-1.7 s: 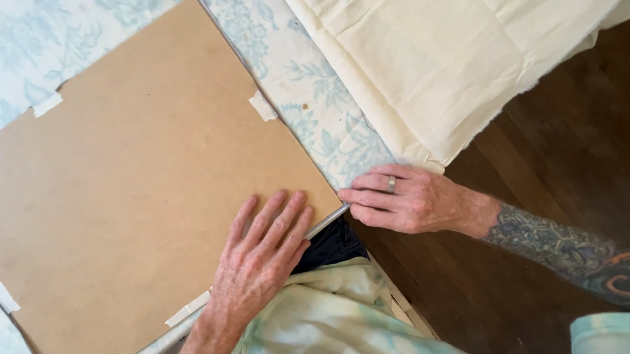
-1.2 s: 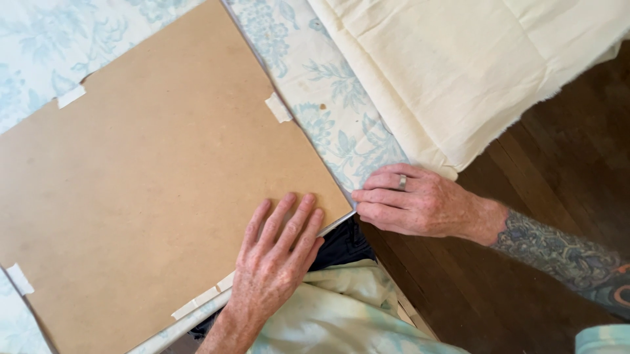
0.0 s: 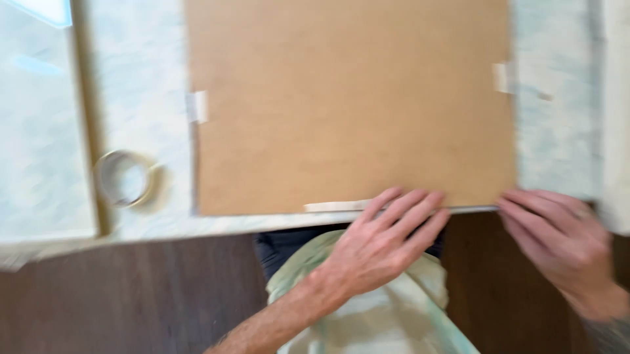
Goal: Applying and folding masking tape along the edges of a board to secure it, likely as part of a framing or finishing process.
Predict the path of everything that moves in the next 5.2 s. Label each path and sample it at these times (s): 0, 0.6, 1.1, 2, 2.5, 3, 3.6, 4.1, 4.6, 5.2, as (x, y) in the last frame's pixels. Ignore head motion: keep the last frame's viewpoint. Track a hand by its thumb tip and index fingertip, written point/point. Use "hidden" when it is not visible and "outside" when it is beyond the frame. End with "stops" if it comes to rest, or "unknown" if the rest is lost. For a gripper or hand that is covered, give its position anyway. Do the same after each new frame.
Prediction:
left hand: (420, 230)/(440, 211) (222, 229)/(209, 198) (233, 68)/(221, 13) (229, 42)/(245, 25) (243, 72)/(241, 12) unknown
right hand: (504, 210)/(501, 202) (498, 215)/(504, 203) (401, 106)/(387, 46) (350, 82)/(344, 21) (361, 74)/(357, 17) (493, 149)/(498, 125) (541, 209)/(531, 203) (537, 208)/(529, 202) (531, 201)/(539, 202) (541, 207)/(542, 201)

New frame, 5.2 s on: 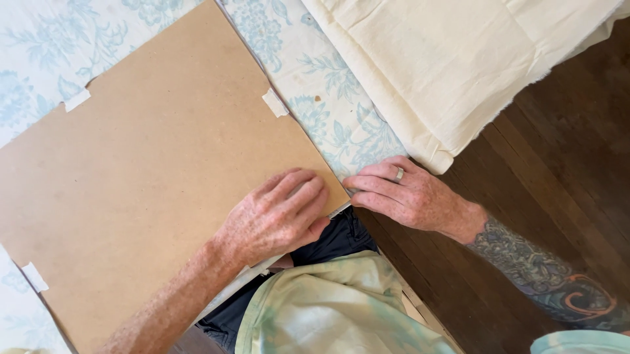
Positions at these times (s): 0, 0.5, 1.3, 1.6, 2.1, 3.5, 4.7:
left hand: (327, 211)/(324, 192) (323, 218)/(328, 187) (323, 217)/(330, 189) (321, 218)/(328, 193) (324, 219)/(321, 194) (211, 311)/(185, 296) outside
right hand: (356, 199)/(354, 193) (351, 198)/(351, 195) (355, 197)/(351, 197) (353, 198)/(349, 198) (350, 199)/(349, 199) (348, 203)/(334, 198) unknown

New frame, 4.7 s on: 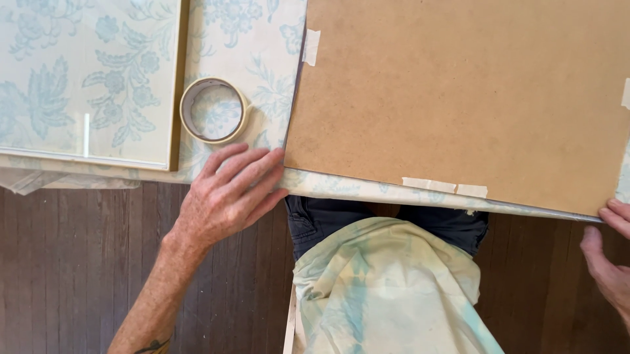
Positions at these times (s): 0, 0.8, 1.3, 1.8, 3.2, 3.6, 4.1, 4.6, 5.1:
roll of masking tape: (214, 110) (214, 110) (214, 107) (282, 145) (321, 160) (327, 175) (312, 175) (223, 79) (228, 87)
torn piece of masking tape: hidden hidden hidden hidden (387, 160) (388, 163) (417, 165) (456, 168) (419, 217)
left hand: (287, 188)/(282, 166) (289, 195)/(278, 166) (244, 153)/(242, 124) (286, 186)/(284, 154) (356, 170)/(362, 154) (357, 165)/(352, 164) (348, 163)/(342, 172) (278, 92)/(275, 83) (273, 111)/(273, 77)

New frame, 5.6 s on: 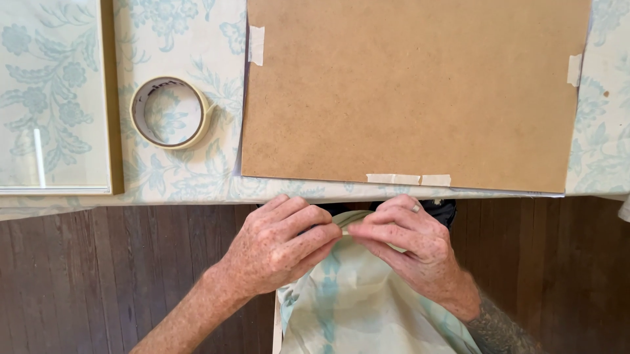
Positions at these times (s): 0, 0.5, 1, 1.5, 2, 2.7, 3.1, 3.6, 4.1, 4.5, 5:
torn piece of masking tape: (345, 231) (350, 203) (350, 209) (382, 256) (394, 259) (390, 231) (394, 230) (401, 216) (403, 218) (411, 219) (272, 223)
left hand: (339, 234)/(335, 229) (330, 206)/(331, 208) (325, 205)/(326, 205) (241, 180)/(234, 161) (238, 179)/(233, 184) (219, 177)/(218, 186) (223, 177)/(218, 184) (225, 164)/(221, 179) (236, 163)/(223, 180) stops
right hand: (356, 236)/(353, 227) (366, 205)/(359, 207) (366, 210)/(362, 211) (394, 252)/(395, 253) (405, 257)/(407, 257) (404, 226)/(403, 231) (407, 224)/(408, 229) (416, 214)/(415, 215) (418, 215)/(418, 217) (422, 218)/(422, 216) (277, 213)/(285, 212)

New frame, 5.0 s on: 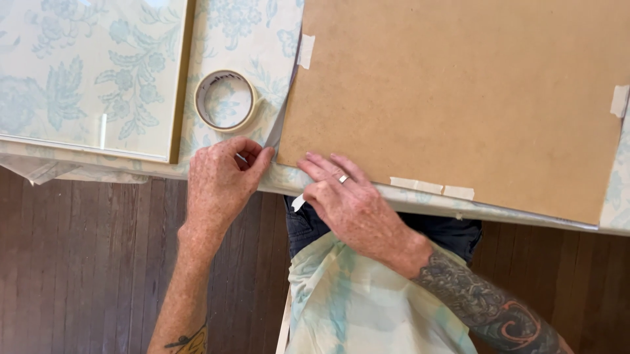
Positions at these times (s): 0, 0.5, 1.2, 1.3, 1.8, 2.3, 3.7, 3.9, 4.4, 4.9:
torn piece of masking tape: (299, 203) (296, 193) (298, 201) (327, 185) (386, 50) (355, 44) (360, 34) stops
left hand: (271, 149)/(262, 162) (276, 153)/(267, 161) (281, 156)/(263, 162) (279, 143)/(259, 142) outside outside outside outside outside (320, 6)/outside
right hand: (305, 195)/(312, 194) (302, 189)/(307, 189) (309, 195)/(316, 195) (337, 185)/(339, 182) (400, 43)/(396, 45) (366, 40)/(363, 35) (369, 30)/(368, 26) (369, 29)/(368, 23) (365, 32)/(363, 24) (364, 25)/(364, 18)

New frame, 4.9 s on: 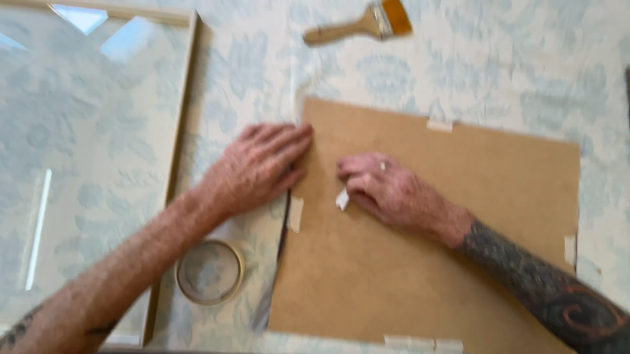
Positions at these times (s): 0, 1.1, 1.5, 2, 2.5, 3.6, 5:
torn piece of masking tape: (343, 200) (332, 321) (297, 300) (300, 309) (303, 294) outside (624, 353)
left hand: (304, 168)/(315, 138) (265, 334)/(254, 311) (269, 325)/(254, 300) (264, 325)/(258, 310) (281, 325)/(283, 312) outside outside
right hand: (348, 192)/(348, 186) (334, 343)/(346, 322) (306, 340)/(310, 311) (305, 345)/(310, 321) (313, 348)/(324, 317) outside outside

